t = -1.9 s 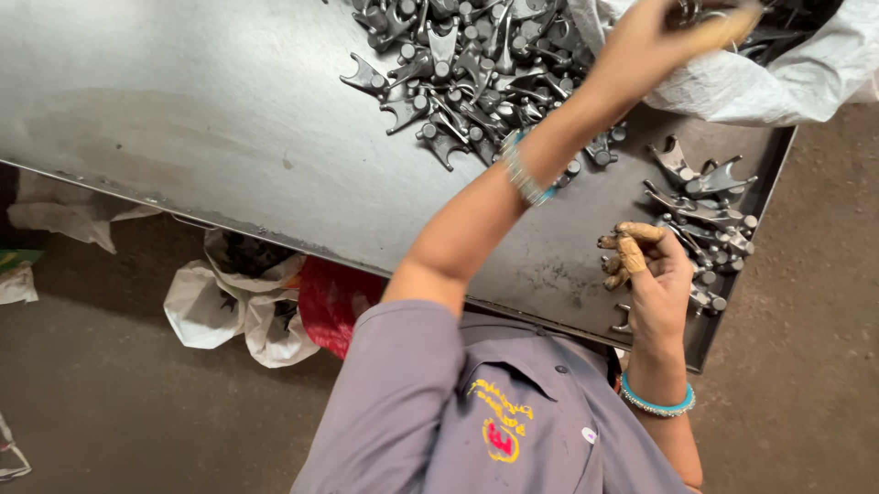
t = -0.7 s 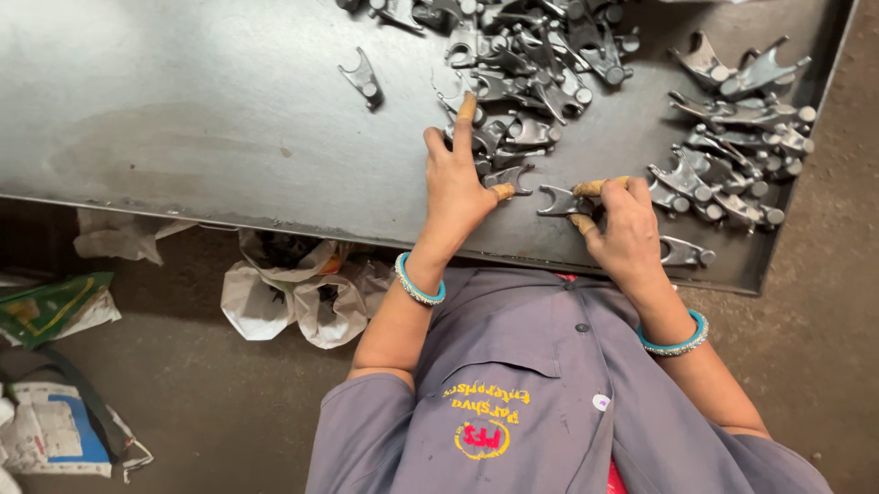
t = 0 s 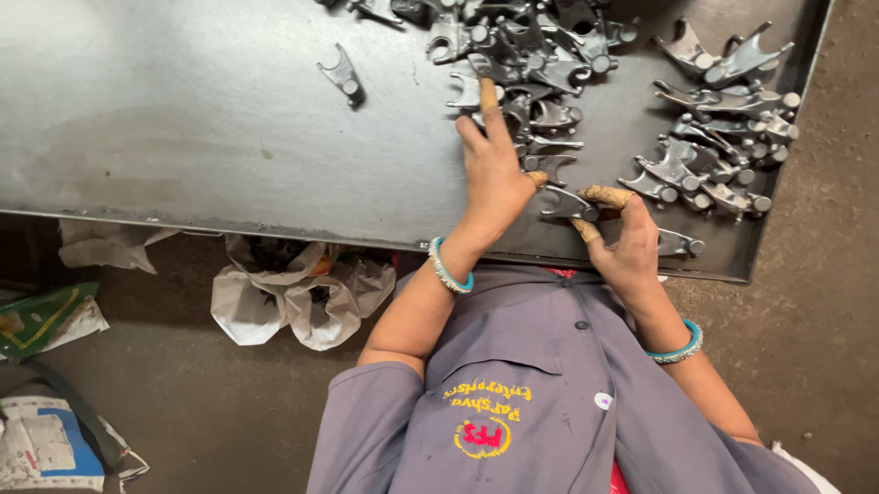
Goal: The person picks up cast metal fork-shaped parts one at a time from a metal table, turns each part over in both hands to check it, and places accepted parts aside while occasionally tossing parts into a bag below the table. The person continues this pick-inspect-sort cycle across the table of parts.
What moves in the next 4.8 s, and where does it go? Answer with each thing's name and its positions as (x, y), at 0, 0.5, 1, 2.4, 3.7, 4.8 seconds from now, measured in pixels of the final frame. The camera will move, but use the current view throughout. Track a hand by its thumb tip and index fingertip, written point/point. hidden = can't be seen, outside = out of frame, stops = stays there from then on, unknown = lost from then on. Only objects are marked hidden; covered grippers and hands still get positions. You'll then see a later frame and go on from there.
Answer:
metal shift fork: (567, 204) (563, 211) (563, 203) (485, 185) (519, 237) (469, 189)
metal shift fork: (549, 166) (549, 166) (549, 166) (602, 197) (574, 200) (478, 174)
metal shift fork: hidden (476, 152) (476, 152) (476, 152) (476, 152) (511, 166)
metal shift fork: hidden (507, 149) (507, 149) (507, 149) hidden (583, 225)
metal shift fork: (471, 92) (461, 119) stops
left hand: (545, 174)/(480, 78) (533, 196)/(524, 166) (530, 194)/(533, 193) (497, 187)/(492, 152) (543, 193)/(562, 206) (497, 190)/(477, 154)
right hand: (578, 219)/(599, 192) (582, 225)/(613, 193) (598, 205)/(574, 202) (606, 214)/(624, 177) (589, 218)/(590, 202) (599, 220)/(609, 191)

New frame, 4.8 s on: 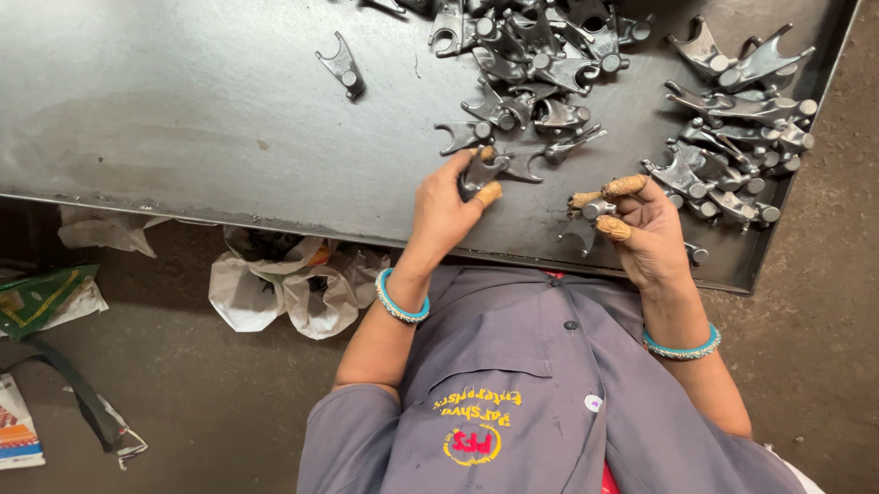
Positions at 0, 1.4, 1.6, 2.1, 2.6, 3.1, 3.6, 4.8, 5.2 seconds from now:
metal shift fork: (471, 184) (491, 194) (500, 193) (522, 200) (518, 205) (434, 164) (468, 180) (510, 249) (505, 250)
metal shift fork: (481, 170) (501, 183) (507, 182) (534, 188) (527, 195) (444, 150) (478, 169) (517, 235) (514, 234)
metal shift fork: (515, 165) (558, 185) (558, 185) (558, 185) (558, 185) (558, 185) (560, 186) (518, 222) (517, 222)
metal shift fork: (586, 225) (589, 172) (605, 179) (615, 184) (602, 188) (711, 153) (718, 164) stops
metal shift fork: (464, 134) (464, 134) (464, 134) (464, 134) (464, 134) (464, 134) (464, 139) (559, 182) (569, 181)
left hand: (499, 186)/(480, 148) (517, 198)/(514, 165) (529, 197)/(528, 168) (545, 208)/(546, 171) (545, 198)/(546, 175) (467, 159)/(451, 125) (499, 180)/(478, 135) (509, 186)/(549, 203) (502, 200)/(543, 216)
right hand: (603, 221)/(615, 191) (589, 192)/(614, 174) (615, 201)/(630, 182) (640, 191)/(622, 181) (643, 190)/(620, 181) (707, 183)/(723, 172) (558, 198)/(578, 175) (582, 193)/(599, 162) (569, 197)/(591, 174)

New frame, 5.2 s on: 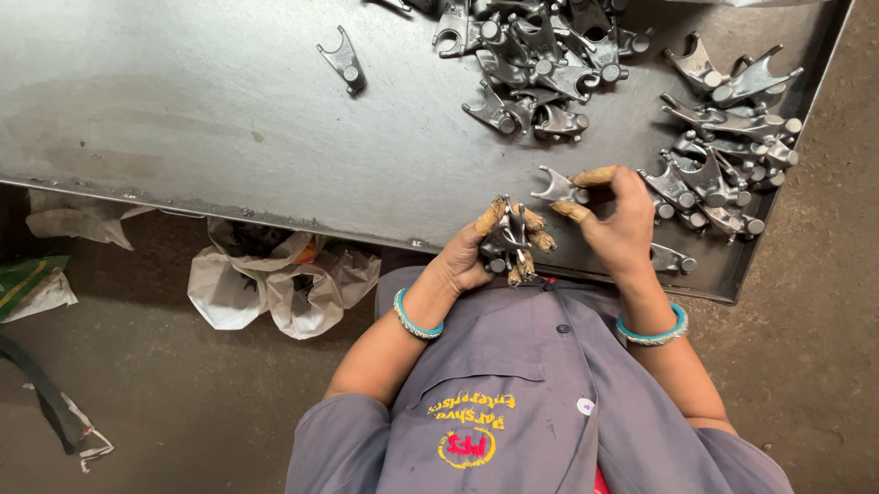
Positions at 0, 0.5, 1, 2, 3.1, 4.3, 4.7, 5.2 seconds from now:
metal shift fork: (560, 188) (598, 202) (531, 234) (531, 234) hidden hidden hidden hidden
metal shift fork: (560, 122) (560, 122) (558, 124) (573, 204) hidden hidden hidden hidden
pile of metal forks: (538, 55) (538, 55) (538, 55) (538, 55) (538, 55) (510, 19) (504, 76) (507, 87)
left hand: (495, 204)/(533, 222) (498, 197)/(551, 207) (491, 197)/(546, 212) (494, 196)/(551, 203) outside outside (567, 61)/outside (573, 51)/outside
right hand: (560, 204)/(582, 182) (619, 200)/(603, 185) (561, 149)/(581, 113) (604, 203)/(595, 187) (700, 41)/(712, 23) (587, 57)/outside (548, 117)/(605, 41) (552, 189)/(577, 135)

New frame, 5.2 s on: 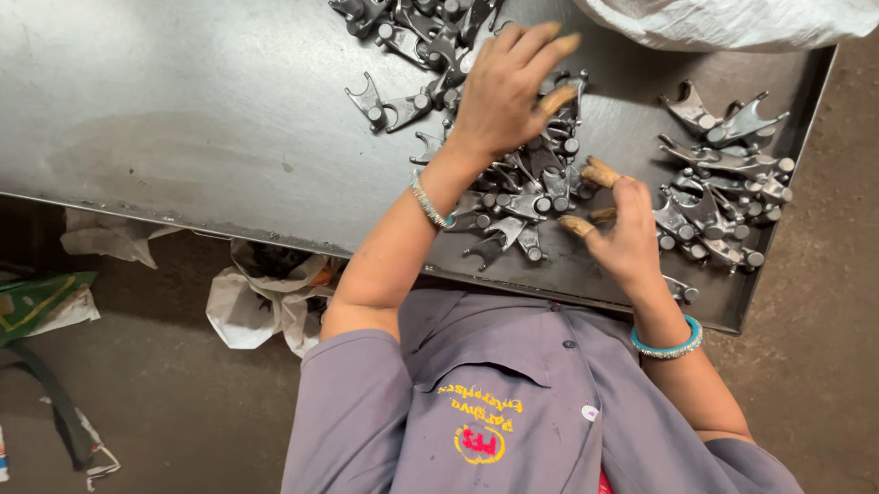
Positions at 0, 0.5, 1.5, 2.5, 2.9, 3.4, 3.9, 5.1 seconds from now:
metal shift fork: (556, 188) (556, 188) (575, 210) (525, 231) (485, 233) (480, 229) (497, 234) (472, 227)
metal shift fork: hidden hidden hidden (567, 208) (569, 212) (587, 221) (567, 226) (492, 227)
white woven sack of parts: (728, 22) (706, 50) hidden hidden hidden hidden hidden (684, 57)
left hand: (581, 95)/(582, 29) (594, 79)/(615, 12) (485, 250)/(493, 195) (520, 215)/(534, 194) (452, 206)/(491, 215) (448, 202)/(505, 212) (522, 232)/(526, 218) (509, 238)/(507, 219)
right hand: (562, 220)/(586, 171) (569, 231)/(584, 216) (568, 229)/(600, 206) (578, 241)/(584, 224) (554, 236)/(587, 204) (597, 250)/(619, 221) (572, 255)/(599, 224) (560, 230)/(585, 206)

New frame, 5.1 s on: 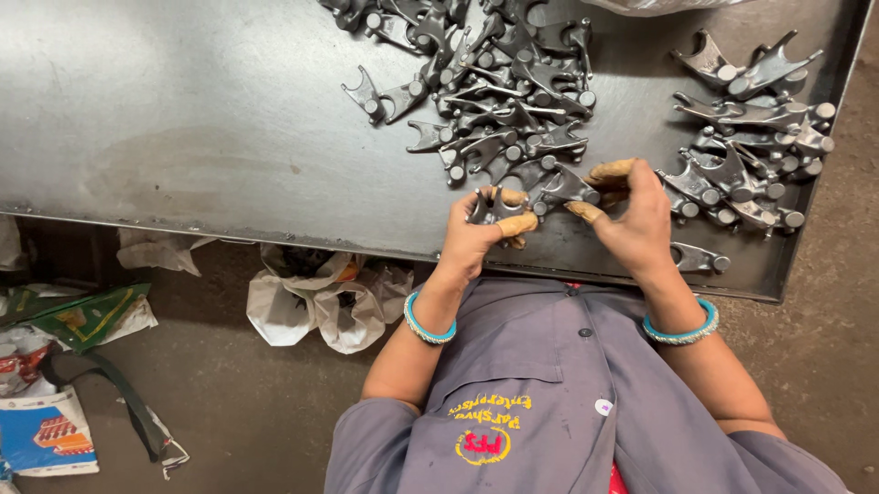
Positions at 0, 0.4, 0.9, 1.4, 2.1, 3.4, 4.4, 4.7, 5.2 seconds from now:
metal shift fork: (482, 210) (515, 214) (540, 222) (504, 219) (520, 229) (499, 234) (533, 237) (538, 240) (609, 96)
metal shift fork: (504, 209) (536, 215) (548, 218) (514, 214) (528, 222) (507, 230) (541, 230) (545, 232) (622, 84)
metal shift fork: (570, 187) (624, 188) (568, 212) (520, 202) (536, 212) (512, 223) (544, 225) (548, 223) (634, 74)
metal shift fork: (544, 196) (544, 196) (544, 196) (582, 186) (611, 192) (508, 212) (537, 219) (535, 214) (648, 53)
metal shift fork: hidden hidden hidden hidden hidden (605, 169) (573, 215) (575, 224) (669, 41)
left hand: (523, 218)/(519, 199) (556, 227)/(553, 201) (527, 185)/(567, 189) (498, 194)/(512, 169) (520, 210)/(543, 176) (496, 200)/(518, 186) (533, 207)/(561, 186) (551, 224)/(560, 195) (626, 37)/(665, 1)
right hand: (575, 205)/(601, 177) (643, 203)/(629, 185) (597, 227)/(606, 206) (567, 207)/(600, 179) (654, 189)/(633, 188) (601, 185)/(615, 154) (598, 200)/(604, 205) (573, 207)/(601, 205) (640, 185)/(644, 162)

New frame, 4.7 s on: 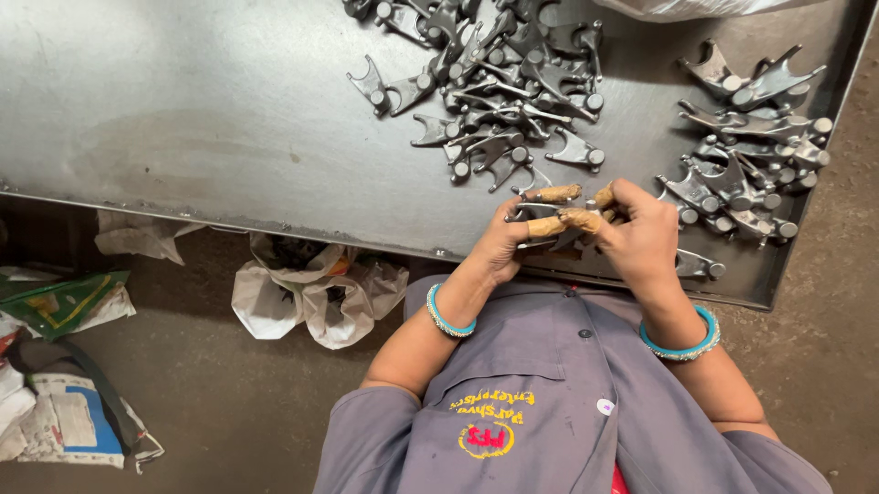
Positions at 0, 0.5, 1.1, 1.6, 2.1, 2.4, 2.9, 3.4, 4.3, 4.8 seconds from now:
metal shift fork: (536, 240) (616, 100) hidden hidden hidden hidden hidden hidden hidden hidden
metal shift fork: (543, 233) (630, 89) hidden hidden hidden hidden hidden hidden hidden hidden
metal shift fork: (547, 224) (642, 80) hidden hidden hidden hidden hidden hidden hidden hidden
metal shift fork: (541, 213) (653, 66) hidden hidden hidden hidden hidden hidden hidden hidden
metal shift fork: (573, 226) (678, 48) hidden hidden hidden hidden hidden hidden hidden hidden
metal shift fork: (575, 151) (575, 151) (575, 151) (574, 196) (583, 208) (545, 193) (432, 166) (473, 187) (526, 222) (518, 228)
metal shift fork: (533, 180) (533, 180) (533, 180) (533, 180) (541, 185) (545, 188) (552, 193) (579, 210) (581, 205) (535, 221)
left hand: (549, 225)/(558, 197) (637, 42)/(676, 10) (599, 51)/(606, 26) (537, 198)/(538, 165) (557, 197)/(558, 172) (519, 168)/(518, 147) (474, 180)/(433, 130) (503, 207)/(479, 171) (541, 201)/(546, 184) (515, 182)/(545, 184)
right hand: (572, 209)/(600, 208) (640, 190)/(644, 168) (571, 179)/(600, 132) (582, 212)/(603, 184) (606, 208)/(597, 194) (588, 205)/(593, 191) (548, 209)/(571, 184) (589, 220)/(618, 194) (612, 206)/(597, 200) (575, 195)/(577, 173)

